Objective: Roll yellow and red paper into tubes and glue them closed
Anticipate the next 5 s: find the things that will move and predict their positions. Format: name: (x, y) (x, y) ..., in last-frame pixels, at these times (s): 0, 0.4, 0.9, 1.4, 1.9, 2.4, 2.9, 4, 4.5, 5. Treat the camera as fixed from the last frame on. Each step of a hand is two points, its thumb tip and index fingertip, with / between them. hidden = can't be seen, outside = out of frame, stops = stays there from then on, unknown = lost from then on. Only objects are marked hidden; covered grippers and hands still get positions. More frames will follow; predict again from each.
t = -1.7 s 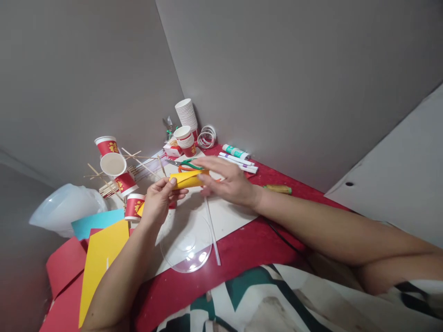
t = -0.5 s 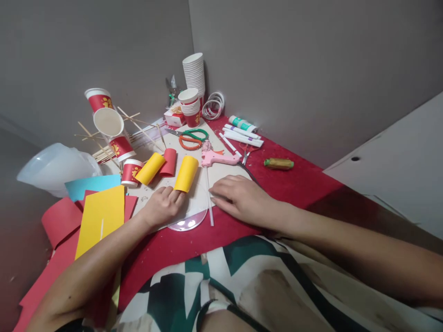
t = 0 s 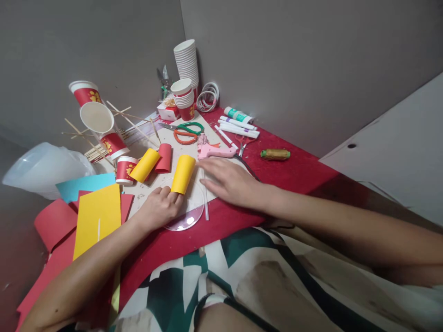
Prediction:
small curled yellow paper sheet: (183, 174) (180, 178) (177, 181) (177, 182) (174, 175) (167, 149) (160, 137) (181, 144) (192, 142) (186, 146)
left hand: (175, 198)/(177, 201) (174, 203)/(177, 204) (193, 224)/(184, 206) (193, 225)/(185, 205) (179, 210)/(178, 199) (165, 175)/(172, 169) (159, 159)/(159, 151) (175, 165)/(181, 166) (163, 156)/(161, 147) (164, 162)/(173, 151)
right hand: (201, 180)/(194, 167) (178, 167)/(184, 169) (173, 171)/(176, 170) (173, 171)/(176, 171) (173, 162)/(174, 160) (191, 145)/(192, 141) (203, 112)/(206, 132) (192, 150)/(187, 146) (196, 143)/(193, 136) (191, 149)/(190, 140)

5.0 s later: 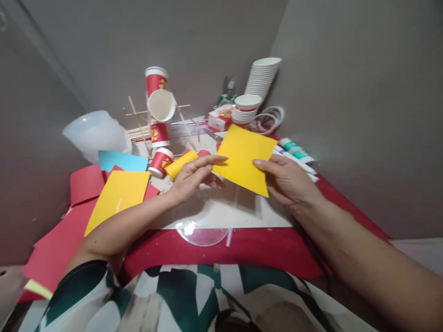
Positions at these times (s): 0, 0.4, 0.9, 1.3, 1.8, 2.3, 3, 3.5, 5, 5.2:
small curled yellow paper sheet: (245, 160) (234, 151) (243, 152) (226, 161) (235, 167) (239, 175) (236, 185) (236, 174) (229, 177) (233, 178)
left hand: (216, 167)/(229, 160) (223, 173)/(228, 162) (218, 174)/(215, 129) (219, 159)/(219, 155) (223, 172)/(233, 159) (212, 179)/(247, 166) (217, 189)/(232, 185) (223, 167)/(222, 150) (227, 176)/(227, 175) (230, 177)/(232, 174)
right hand: (249, 165)/(249, 155) (263, 154)/(260, 145) (254, 176)/(250, 167) (247, 186)/(236, 180) (252, 171)/(252, 181) (250, 172)/(246, 175) (248, 176)/(242, 181) (258, 164)/(247, 172) (259, 187)/(251, 196) (262, 184)/(253, 192)

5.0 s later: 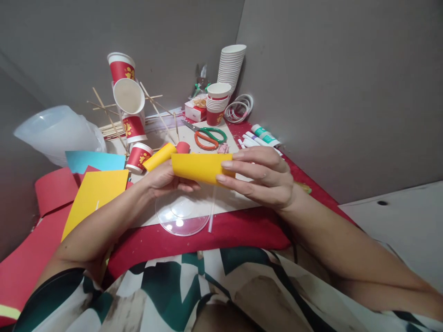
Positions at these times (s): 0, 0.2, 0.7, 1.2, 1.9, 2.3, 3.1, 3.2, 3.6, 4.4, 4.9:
small curled yellow paper sheet: (201, 168) (204, 169) (208, 171) (216, 167) (218, 170) (215, 167) (220, 184) (219, 184) (221, 184) (214, 188) (218, 188)
left hand: (199, 167)/(201, 165) (201, 168)/(204, 164) (200, 168)/(202, 163) (201, 171)/(206, 152) (205, 172)/(209, 164) (200, 171)/(203, 154) (201, 185)/(209, 167) (200, 184)/(209, 168) (205, 187)/(219, 169) (206, 200)/(210, 175) (208, 203)/(215, 175)
right hand: (227, 174)/(220, 184) (229, 171)/(220, 179) (233, 178)/(218, 178) (242, 167)/(228, 165) (234, 162)/(226, 157) (238, 158)/(241, 131) (236, 169)/(235, 173) (235, 169)/(234, 175) (230, 174)/(225, 175) (228, 175)/(219, 177) (228, 173)/(220, 175)

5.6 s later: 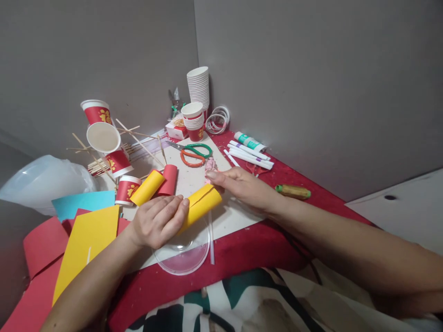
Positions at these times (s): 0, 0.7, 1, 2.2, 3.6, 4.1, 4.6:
small curled yellow paper sheet: (199, 205) (200, 172) (193, 183) (185, 185) (185, 187) (189, 194) (192, 204)
left hand: (179, 213)/(197, 212) (173, 186)/(173, 180) (180, 188)/(190, 193) (178, 203)/(183, 201) (175, 187)/(178, 191) (176, 191)/(177, 191) (180, 196)/(183, 196)
right hand: (203, 177)/(210, 198) (215, 165)/(217, 174) (205, 183)/(211, 192) (216, 164)/(199, 157) (210, 174)/(212, 176) (214, 190)/(203, 183) (212, 204)/(200, 209)

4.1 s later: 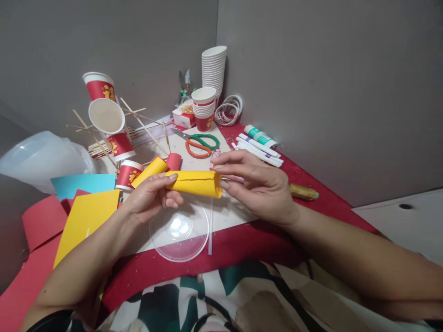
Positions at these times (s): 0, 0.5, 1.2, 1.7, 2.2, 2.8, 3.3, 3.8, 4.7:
small curled yellow paper sheet: (194, 183) (196, 193) (189, 177) stops
left hand: (179, 180)/(181, 179) (183, 185)/(186, 185) (178, 173)/(178, 176) (181, 177)/(183, 177) (191, 188)/(189, 183) (184, 181)/(183, 180) (183, 184)/(184, 181) (182, 185)/(180, 180) (180, 180)/(184, 184)
right hand: (222, 181)/(213, 172) (217, 195)/(205, 199) (230, 161)/(224, 166) (208, 179)/(226, 194) (207, 179)/(215, 185) (205, 180)/(211, 187) (208, 182)/(213, 187) (209, 183)/(215, 183) (207, 185)/(215, 185)

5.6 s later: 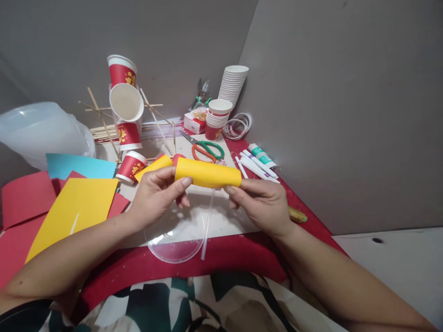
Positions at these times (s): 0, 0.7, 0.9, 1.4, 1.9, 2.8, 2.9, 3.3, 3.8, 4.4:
small curled yellow paper sheet: (208, 174) (224, 154) (216, 160) (232, 154) (232, 199) (204, 164) (203, 167) (214, 173) (184, 142) (176, 138)
left hand: (194, 181)/(193, 183) (173, 163)/(171, 158) (188, 171)/(188, 169) (189, 173)/(197, 175) (191, 197)/(204, 169) (199, 188)/(202, 184) (195, 187)/(202, 185) (194, 183)/(198, 183) (161, 152)/(161, 153) (162, 146)/(159, 151)
right hand: (223, 189)/(223, 197) (245, 164)/(255, 181) (240, 171)/(249, 181) (248, 165)/(262, 183) (252, 169)/(246, 180) (242, 166)/(235, 178) (240, 168)/(232, 178) (246, 174)/(237, 177) (232, 177)/(229, 158) (226, 179)/(230, 169)

